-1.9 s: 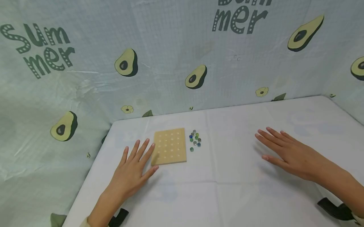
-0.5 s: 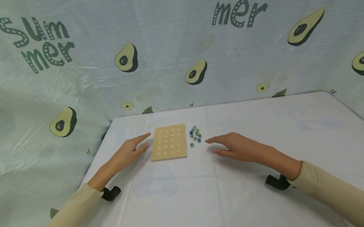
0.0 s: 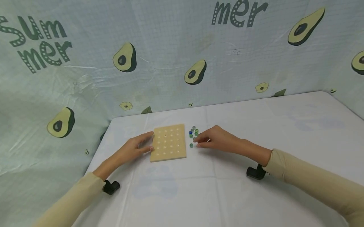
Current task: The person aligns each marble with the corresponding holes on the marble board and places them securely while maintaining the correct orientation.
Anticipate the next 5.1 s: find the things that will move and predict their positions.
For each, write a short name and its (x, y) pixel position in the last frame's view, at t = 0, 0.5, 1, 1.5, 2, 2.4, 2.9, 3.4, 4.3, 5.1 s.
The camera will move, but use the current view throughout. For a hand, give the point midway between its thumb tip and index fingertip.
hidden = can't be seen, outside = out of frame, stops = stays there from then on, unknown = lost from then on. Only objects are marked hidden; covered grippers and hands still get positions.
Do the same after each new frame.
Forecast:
green glass marble: (192, 146) (192, 146) (191, 145) (191, 145) (190, 144) (185, 138) (172, 132) (165, 131) (158, 129) (160, 130)
right hand: (194, 145) (190, 146) (189, 147) (190, 147) (189, 145) (182, 139) (170, 133) (163, 132) (155, 130) (157, 130)

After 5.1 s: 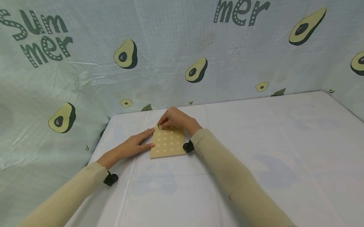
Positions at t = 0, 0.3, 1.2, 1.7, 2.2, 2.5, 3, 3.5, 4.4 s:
right hand: (157, 127) (156, 128) (176, 125) (191, 125) (191, 127) (192, 127) (194, 125) (195, 123) (195, 126)

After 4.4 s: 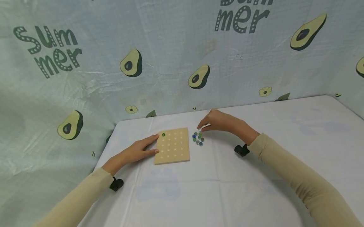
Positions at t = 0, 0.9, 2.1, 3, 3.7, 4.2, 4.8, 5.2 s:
brownish glass marble: (199, 130) (183, 131) (171, 131) stops
right hand: (198, 131) (182, 132) (169, 133) (165, 132) (166, 133) (166, 134) (172, 130) (193, 129)

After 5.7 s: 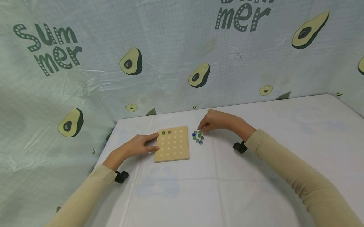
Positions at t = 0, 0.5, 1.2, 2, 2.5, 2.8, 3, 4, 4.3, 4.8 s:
yellow-green glass marble: (200, 132) (200, 133) (198, 130) (191, 128) (186, 128) (183, 128) (181, 128) (174, 128) stops
right hand: (199, 132) (198, 134) (197, 132) (190, 129) (185, 129) (181, 129) (179, 129) (172, 128) stops

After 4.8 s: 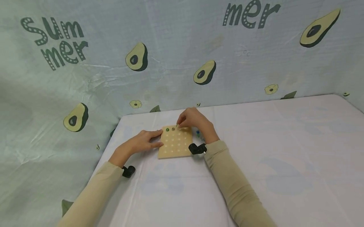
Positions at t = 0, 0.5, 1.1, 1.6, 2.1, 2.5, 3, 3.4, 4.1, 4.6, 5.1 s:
dark gray glass marble: (200, 130) (200, 130) (200, 130) (200, 130) (200, 130) (199, 130) (199, 129) (199, 127) (195, 126) (189, 124) (185, 122)
right hand: (176, 126) (176, 127) (178, 128) (193, 129) (198, 129) (197, 131) (197, 130) (197, 129) (193, 127) (187, 125) (183, 124)

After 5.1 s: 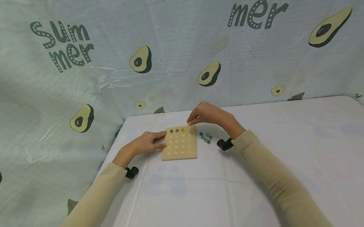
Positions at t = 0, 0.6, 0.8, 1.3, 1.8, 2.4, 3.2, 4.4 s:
right hand: (187, 125) (184, 125) (186, 126) (187, 127) (186, 128) (186, 129) (197, 132) (197, 134)

